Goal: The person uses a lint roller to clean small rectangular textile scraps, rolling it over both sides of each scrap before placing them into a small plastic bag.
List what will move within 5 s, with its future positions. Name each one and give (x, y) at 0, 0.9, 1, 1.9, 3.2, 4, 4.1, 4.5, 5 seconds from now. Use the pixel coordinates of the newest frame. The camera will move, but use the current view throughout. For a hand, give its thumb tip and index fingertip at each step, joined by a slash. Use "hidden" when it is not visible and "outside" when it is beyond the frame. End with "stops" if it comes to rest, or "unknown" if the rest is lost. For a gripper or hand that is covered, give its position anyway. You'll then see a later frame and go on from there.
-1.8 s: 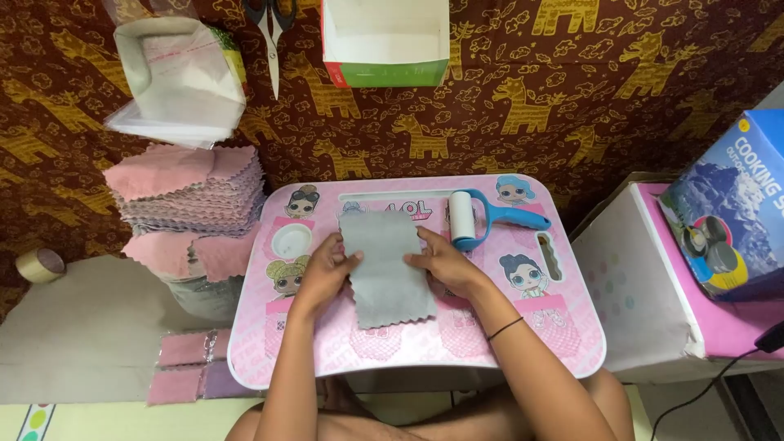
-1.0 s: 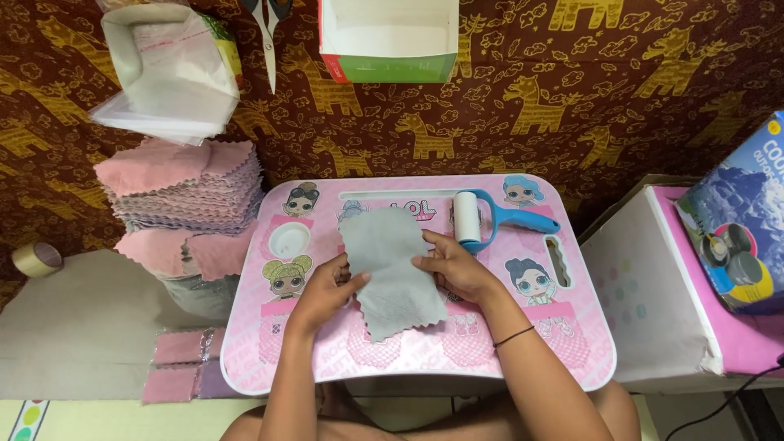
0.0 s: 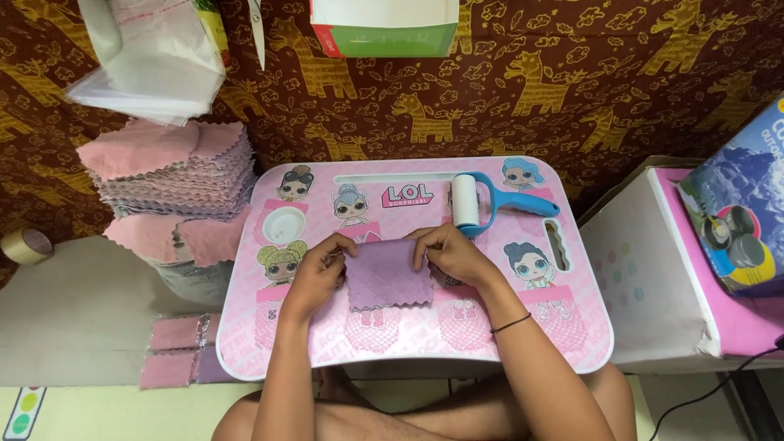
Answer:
blue-handled lint roller: (494, 200) (494, 200) (494, 200) (490, 207) (470, 239) (397, 257) (417, 255) (461, 251) (433, 264)
left hand: (339, 259)/(354, 256) (358, 257)/(357, 250) (358, 260)/(357, 250) (348, 261)/(358, 257) (367, 297)/(357, 256) (358, 292)/(352, 251) (362, 296)/(358, 259) (368, 298)/(365, 260) (359, 295)/(357, 259)
right hand: (433, 261)/(412, 271) (425, 262)/(410, 274) (431, 259)/(410, 268) (508, 212)/(501, 210) (481, 231)/(486, 237) (403, 254)/(410, 256) (422, 249)/(429, 250) (471, 244)/(475, 251) (439, 259)/(448, 255)

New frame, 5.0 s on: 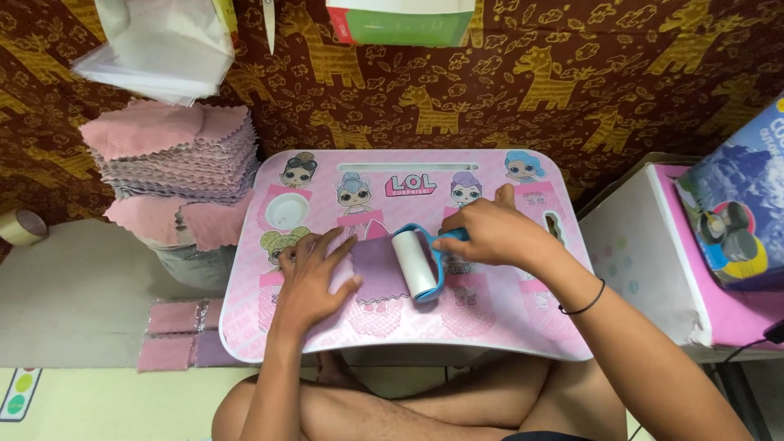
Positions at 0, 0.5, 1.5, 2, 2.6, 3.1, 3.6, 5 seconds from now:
blue-handled lint roller: (436, 250) (397, 268) (451, 277) (414, 235) (452, 296) (385, 275) (406, 310) (506, 210)
left hand: (360, 280)/(358, 244) (353, 276)/(356, 240) (364, 275)/(355, 253) (361, 279)/(352, 252) (362, 283)/(352, 259) (329, 258)/(345, 256) (355, 276)/(352, 263) (332, 253)/(338, 247)
right hand: (442, 245)/(451, 242) (404, 267)/(413, 268) (470, 301)/(471, 270) (434, 273)/(428, 227) (473, 329)/(474, 287) (411, 309)/(400, 268) (435, 346)/(425, 303) (391, 244)/(382, 235)

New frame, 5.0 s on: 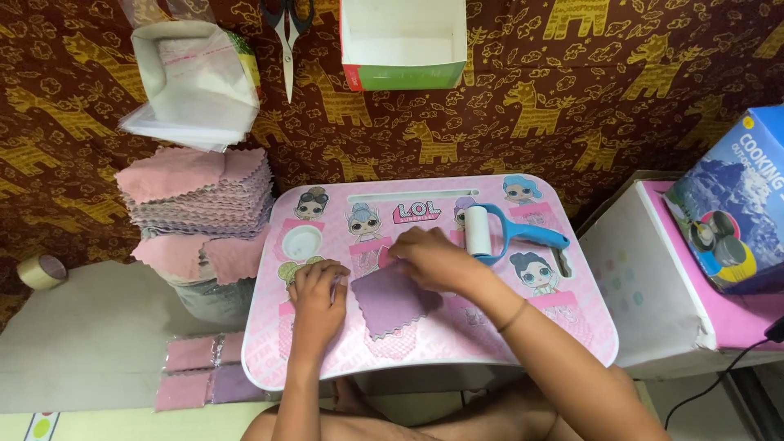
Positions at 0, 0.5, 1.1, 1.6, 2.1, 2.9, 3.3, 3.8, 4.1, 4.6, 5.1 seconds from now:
blue-handled lint roller: (507, 233) (507, 233) (507, 233) (507, 233) (425, 285) (474, 265) (410, 285) (436, 284) (455, 282) (399, 288) (455, 282)
left hand: (345, 282)/(351, 277) (341, 282)/(351, 276) (357, 294)/(360, 276) (383, 304)/(366, 286) (385, 317)/(375, 278) (377, 308)/(372, 276) (352, 288)/(361, 269) (371, 304)/(371, 279) (371, 304)/(370, 278) (356, 297)/(361, 264) (373, 308)/(376, 280)
right hand: (401, 270)/(392, 263) (406, 287)/(400, 276) (464, 298)/(455, 277) (524, 239)/(525, 237) (423, 278)/(436, 279) (475, 258)/(487, 263) (410, 280)/(423, 286) (437, 278)/(449, 284) (458, 277)/(467, 281) (401, 282)/(414, 290) (460, 276)/(470, 286)

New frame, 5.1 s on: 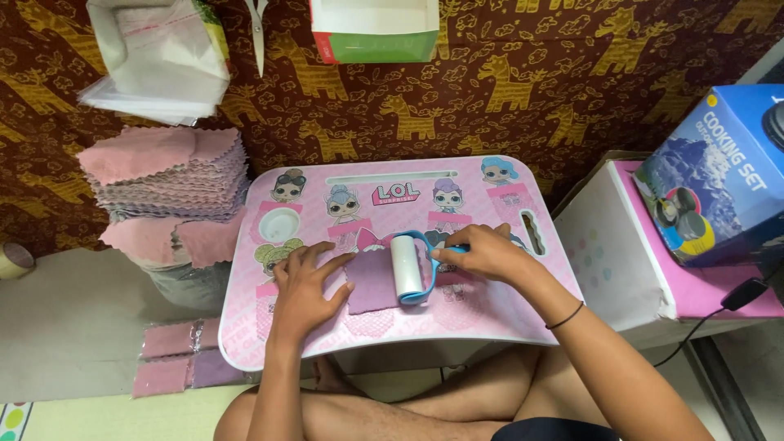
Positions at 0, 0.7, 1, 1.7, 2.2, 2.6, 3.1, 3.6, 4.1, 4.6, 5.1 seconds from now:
purple and grey cloth scrap: (386, 278) (386, 278) (386, 278) (386, 278) (380, 278) (383, 285) (365, 238) (368, 256) (367, 257) (371, 273) (375, 265)
blue-handled lint roller: (434, 260) (400, 265) (390, 264) (489, 241) stops
left hand: (353, 288)/(355, 259) (342, 273)/(344, 248) (350, 283)/(346, 249) (347, 275)/(346, 249) (335, 267)/(340, 246) (329, 263)/(339, 246) (352, 244)/(363, 241) (353, 250)/(352, 242) (346, 262)/(340, 260) (335, 274)/(347, 268) (339, 272)/(347, 271)
right hand: (438, 253)/(448, 263) (400, 260)/(409, 267) (392, 260)/(403, 268) (501, 236)/(495, 229) (382, 281)/(377, 248) (385, 277)/(382, 257) (372, 273)/(368, 256) (389, 248)/(382, 237) (389, 256)/(378, 242) (396, 265)/(389, 265) (397, 248)/(391, 246)

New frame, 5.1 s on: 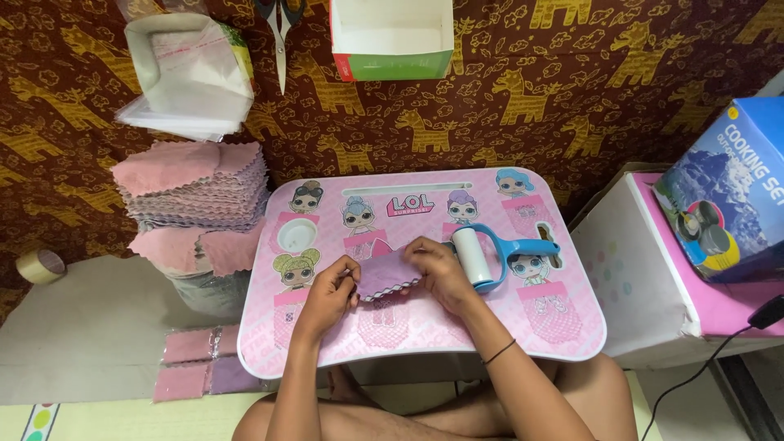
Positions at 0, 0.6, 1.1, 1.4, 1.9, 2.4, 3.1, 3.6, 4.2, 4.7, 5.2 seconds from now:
purple and grey cloth scrap: (388, 274) (406, 279) stops
blue-handled lint roller: (503, 251) (501, 248) (481, 247) (417, 265) (455, 266) (416, 269) (475, 260) (435, 258) (413, 270) (484, 251) (435, 277)
left hand: (353, 281)/(361, 280) (375, 280)/(382, 268) (383, 288)/(384, 268) (381, 295)/(381, 270) (385, 294)/(384, 269) (365, 281)/(370, 253) (389, 297)/(389, 268) (355, 282)/(363, 250) (374, 284)/(372, 249) (392, 297)/(387, 272) (386, 300)/(382, 277)
right hand: (410, 258)/(404, 256) (511, 233)/(516, 223) (499, 246)/(500, 251) (422, 261)/(436, 267) (463, 263)/(471, 272) (422, 263)/(430, 270) (482, 254)/(491, 260) (444, 248)/(452, 249) (421, 262)/(427, 267) (498, 250)/(506, 259) (461, 308)/(449, 272)

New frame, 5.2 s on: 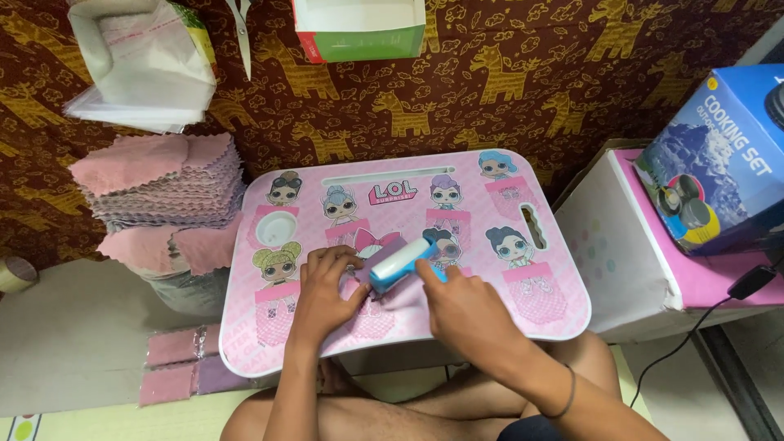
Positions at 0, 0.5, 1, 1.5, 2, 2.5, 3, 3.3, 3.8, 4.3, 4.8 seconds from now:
blue-handled lint roller: (415, 265) (411, 265) (408, 281) (389, 268) (403, 280) (396, 271) (407, 252) (409, 259) (455, 252) (442, 146) outside
left hand: (367, 290)/(362, 268) (369, 292)/(359, 265) (343, 268)/(349, 259) (332, 263)/(342, 254) (358, 280)/(351, 261) (346, 269)/(352, 259) (362, 275)/(359, 269) (362, 275)/(359, 272) (349, 272)/(356, 261) (369, 275)/(360, 259) (365, 274)/(359, 257)
right hand: (441, 295)/(428, 259) (437, 302)/(423, 261) (436, 313)/(421, 273) (413, 306)/(397, 264) (432, 315)/(417, 275) (419, 300)/(400, 271) (432, 277)/(413, 250) (435, 284)/(414, 257) (477, 281)/(470, 247) (436, 211)/(438, 174) (342, 34)/outside

